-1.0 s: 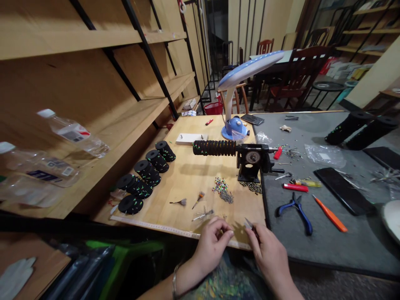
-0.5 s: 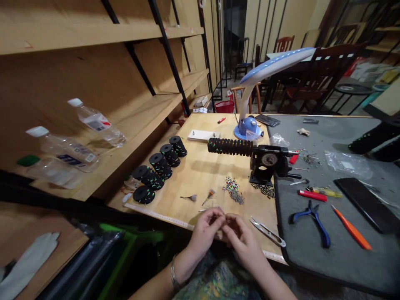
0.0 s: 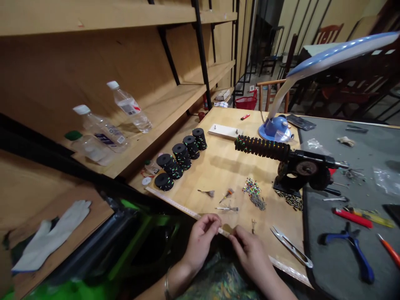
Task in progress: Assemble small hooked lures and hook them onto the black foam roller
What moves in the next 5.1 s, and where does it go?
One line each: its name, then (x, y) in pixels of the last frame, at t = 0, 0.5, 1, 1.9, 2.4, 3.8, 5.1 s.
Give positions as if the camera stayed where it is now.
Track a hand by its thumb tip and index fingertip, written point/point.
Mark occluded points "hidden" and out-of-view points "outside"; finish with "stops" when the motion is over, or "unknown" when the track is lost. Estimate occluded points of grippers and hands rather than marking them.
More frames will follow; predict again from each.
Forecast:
small hooked lure on thin line: (253, 226) (253, 227) (249, 230) hidden hidden (242, 242) (237, 225)
left hand: (220, 220)/(219, 224) (202, 244)/(208, 244) (201, 241)/(207, 238) (205, 240)/(212, 226) (208, 240)/(214, 226) (238, 235)/(237, 242) (229, 217)/(223, 227)
right hand: (231, 234)/(234, 246) (220, 230)/(219, 236) (213, 223)/(212, 229) (230, 233)/(230, 242) (248, 241)/(247, 250) (249, 242)/(249, 247) (253, 228)/(252, 234)

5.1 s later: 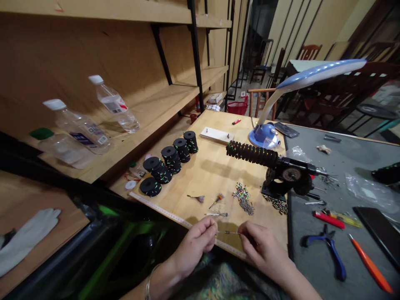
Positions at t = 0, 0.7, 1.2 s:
small hooked lure on thin line: (227, 232) (230, 223) (229, 226)
left hand: (219, 225)/(213, 235) (225, 221)/(215, 228) (229, 218)/(217, 225)
right hand: (243, 234)/(241, 240) (257, 225)/(248, 221) (231, 233)/(224, 220)

